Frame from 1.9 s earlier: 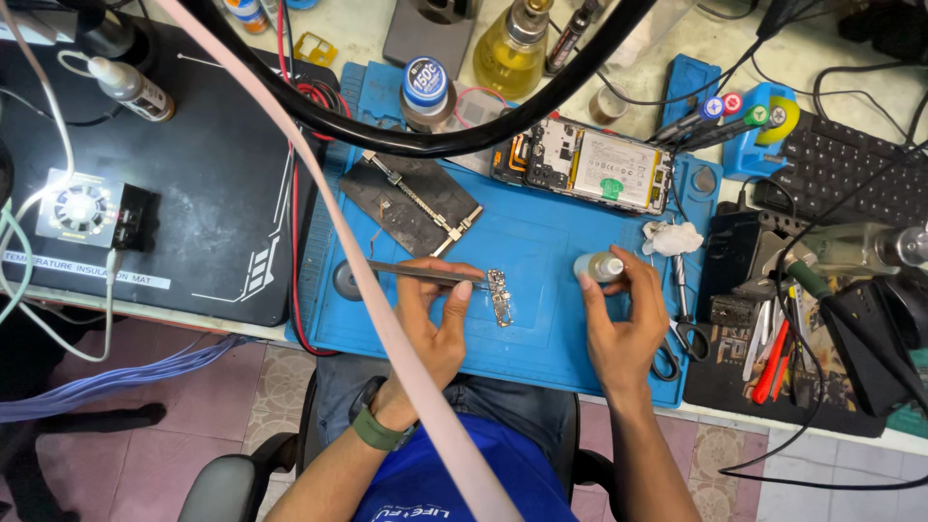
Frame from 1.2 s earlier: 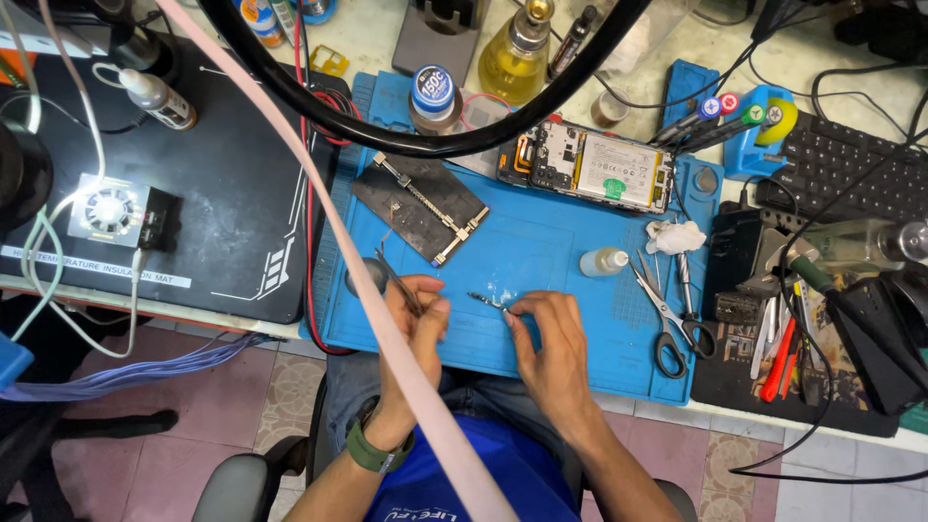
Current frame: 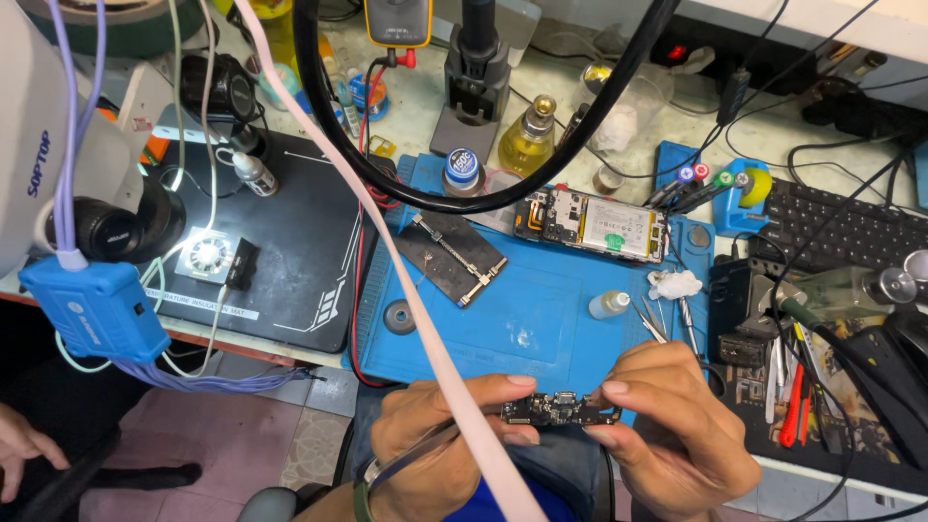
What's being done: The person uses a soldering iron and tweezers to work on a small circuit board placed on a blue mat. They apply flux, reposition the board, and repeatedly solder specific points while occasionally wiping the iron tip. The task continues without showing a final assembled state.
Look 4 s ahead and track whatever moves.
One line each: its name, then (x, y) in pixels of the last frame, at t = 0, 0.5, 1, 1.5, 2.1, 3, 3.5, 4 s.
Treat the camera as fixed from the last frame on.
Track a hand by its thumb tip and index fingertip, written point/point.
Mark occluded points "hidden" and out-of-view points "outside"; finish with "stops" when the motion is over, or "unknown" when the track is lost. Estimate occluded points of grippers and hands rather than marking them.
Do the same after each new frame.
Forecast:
small circuit board: (560, 410) (558, 404) (564, 403) (526, 343) (513, 343) stops
metal tweezers: (416, 449) (415, 433) (419, 432) (535, 305) (422, 296) (464, 370) (459, 369) (457, 366)
small flux dropper bottle: (609, 304) (609, 304) (609, 304) (609, 304) (609, 304) (561, 329) (555, 326) (581, 320)
left hand: (502, 412)/(511, 388) (516, 424)/(513, 395) (517, 412)/(518, 373) (525, 331)/(526, 318) (453, 302)/(488, 300) (491, 368)/(474, 359) (490, 366)/(469, 355) (488, 364)/(466, 355)
right hand: (585, 423)/(617, 378) (584, 419)/(616, 371) (586, 416)/(618, 372) (510, 483)/(511, 464) (611, 354)/(629, 330) (554, 332)/(554, 325) (543, 321)/(545, 323) (574, 317)/(580, 305)

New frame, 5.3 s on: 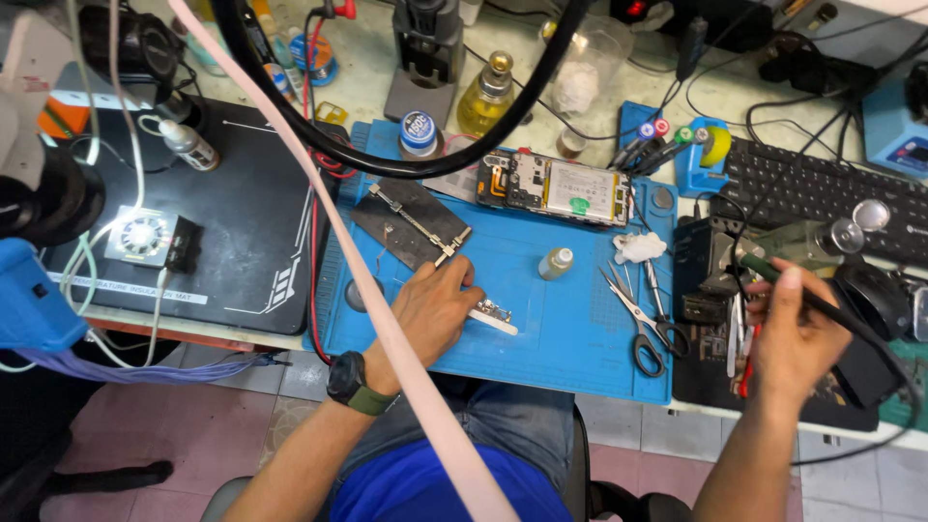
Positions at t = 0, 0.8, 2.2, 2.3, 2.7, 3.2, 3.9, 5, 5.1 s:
small circuit board: (492, 309) (468, 312) (473, 306) stops
metal tweezers: (486, 319) (449, 331) (254, 382) (261, 376) (258, 373) (275, 356) (379, 325) (395, 296) (394, 297)
green-handled soldering iron: (776, 277) (527, 335) (530, 344) (531, 344) (529, 339) (535, 344) (553, 348) (558, 341) (557, 338)
left hand: (459, 306)/(473, 300) (441, 331)/(447, 297) (280, 339)/(280, 326) (296, 335)/(281, 323) (302, 337)/(283, 330) (311, 330)/(300, 333) (412, 315)/(404, 308) (428, 297)/(420, 289) (428, 296)/(420, 289)
right hand: (792, 271)/(779, 266) (516, 361)/(519, 329) (521, 353)/(521, 334) (522, 353)/(521, 334) (522, 349)/(523, 331) (523, 352)/(526, 333) (536, 356)/(538, 335) (536, 348)/(540, 329) (536, 348)/(540, 329)

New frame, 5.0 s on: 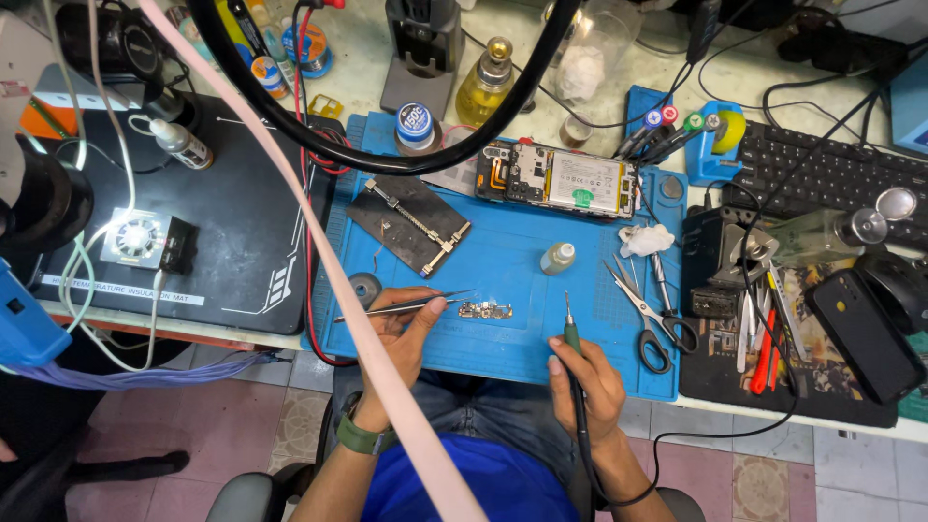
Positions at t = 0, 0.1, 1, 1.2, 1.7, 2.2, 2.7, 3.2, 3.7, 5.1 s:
metal tweezers: (405, 304) (404, 306) (401, 305) (398, 306) (390, 306) (413, 303) (473, 338) (495, 328) (552, 316) (560, 323)
green-handled soldering iron: (574, 352) (573, 350) (575, 352) (574, 351) (575, 349) (574, 349) (539, 332) (543, 334) (599, 339) (479, 303)
left hand: (439, 306)/(430, 297) (439, 305)/(430, 297) (435, 302)/(429, 293) (434, 302)/(429, 293) (429, 303)/(389, 272) (439, 312)/(424, 285) (498, 353)/(496, 333) (491, 353)/(481, 321) (368, 333)/(362, 317) (325, 376)/(318, 359)
right hand: (551, 358)/(554, 340) (551, 358)/(554, 340) (556, 359)/(556, 341) (556, 357)/(557, 341) (557, 357)/(557, 340) (556, 359)/(557, 339) (506, 354)/(516, 331) (515, 348)/(520, 330) (570, 350)/(580, 336) (471, 328)/(466, 304)

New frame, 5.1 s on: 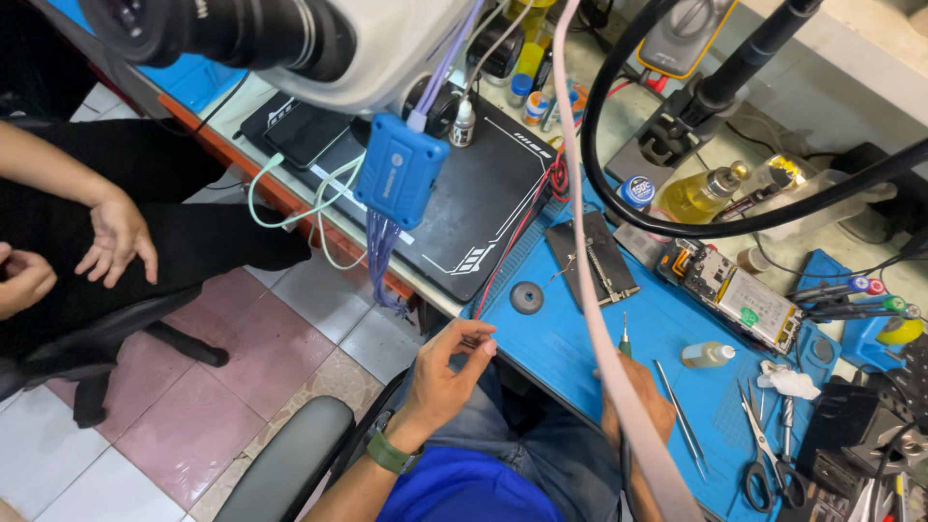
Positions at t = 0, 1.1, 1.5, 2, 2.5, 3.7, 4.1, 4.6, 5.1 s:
green-handled soldering iron: (625, 357) (607, 358) (620, 354) (607, 372) (575, 385) (632, 377) (635, 367) (634, 357) (627, 367)
left hand: (491, 343)/(490, 327) (483, 343)/(482, 332) (534, 329)/(534, 319) (534, 318)/(535, 308) (549, 335)/(543, 325) (563, 342)/(563, 332) (573, 303)/(571, 292) (534, 104)/(534, 99) (528, 112)/(521, 100)
right hand: (605, 374)/(613, 352) (584, 376)/(595, 357) (598, 373)/(609, 341) (594, 399)/(600, 362) (554, 402)/(563, 375) (612, 389)/(629, 359) (614, 373)/(627, 349) (616, 366)/(624, 344) (612, 369)/(618, 346)

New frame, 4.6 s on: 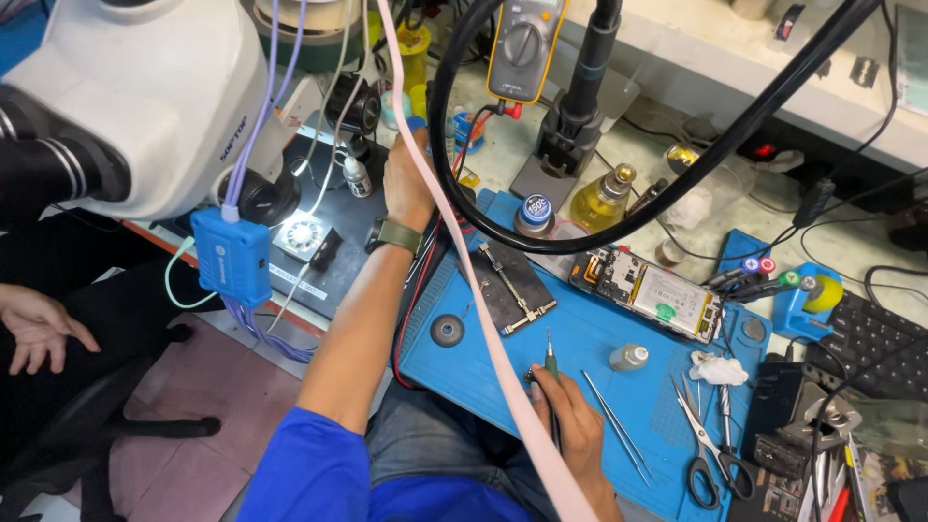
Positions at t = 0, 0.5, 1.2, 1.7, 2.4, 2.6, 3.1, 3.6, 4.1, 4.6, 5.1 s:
left hand: (423, 146)/(422, 140) (422, 153)/(413, 142) (442, 168)/(420, 141) (447, 158)/(450, 152) (451, 153)/(437, 137) (437, 168)/(430, 156) (467, 333)/(466, 323) (522, 358)/(524, 347) (525, 357)/(526, 345) (492, 343)/(495, 334) (371, 299)/(374, 307)

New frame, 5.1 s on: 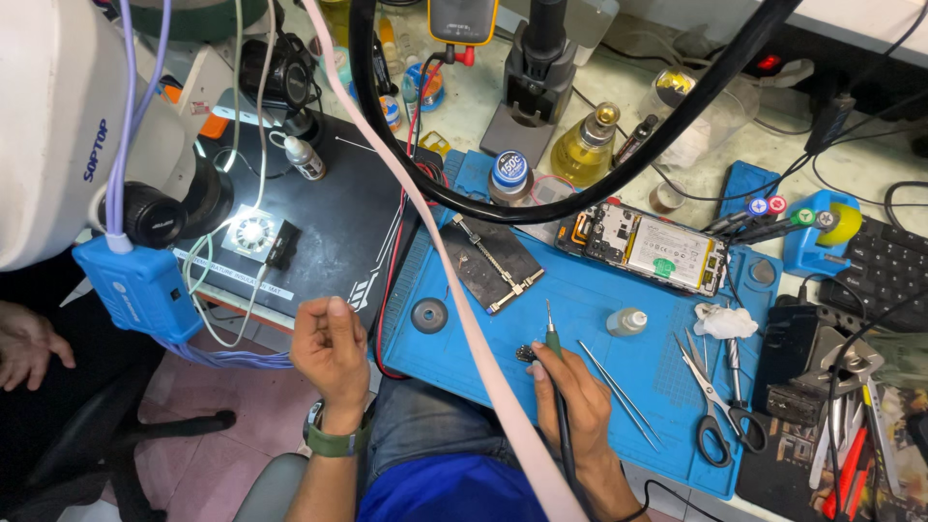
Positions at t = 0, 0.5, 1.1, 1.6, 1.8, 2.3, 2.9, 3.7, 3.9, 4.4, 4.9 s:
green-handled soldering iron: (555, 357) (554, 354) (555, 353) (556, 360) (556, 361) (557, 359) (554, 358) (557, 353) (569, 360) (642, 360) (636, 366)
small white solder wire spool: hidden hidden hidden hidden hidden hidden (339, 258) (339, 258) (355, 263) (587, 363) (595, 361)
left hand: (339, 301)/(345, 308) (319, 262)/(305, 252) (327, 261)/(315, 250) (322, 261)/(273, 250) (317, 266)/(271, 269) (335, 280)/(326, 286) (353, 303)/(344, 305) (374, 268)/(329, 260) (387, 267)/(354, 257) (578, 380)/(596, 343) (586, 375)/(577, 351)
right hand: (536, 365)/(537, 343) (535, 364)/(537, 343) (535, 359)/(535, 339) (540, 370)/(545, 345) (538, 370)/(543, 345) (537, 370)/(541, 347) (537, 378)/(542, 351) (539, 366)/(543, 344) (550, 370)/(554, 349) (591, 370)/(627, 338) (595, 375)/(618, 361)

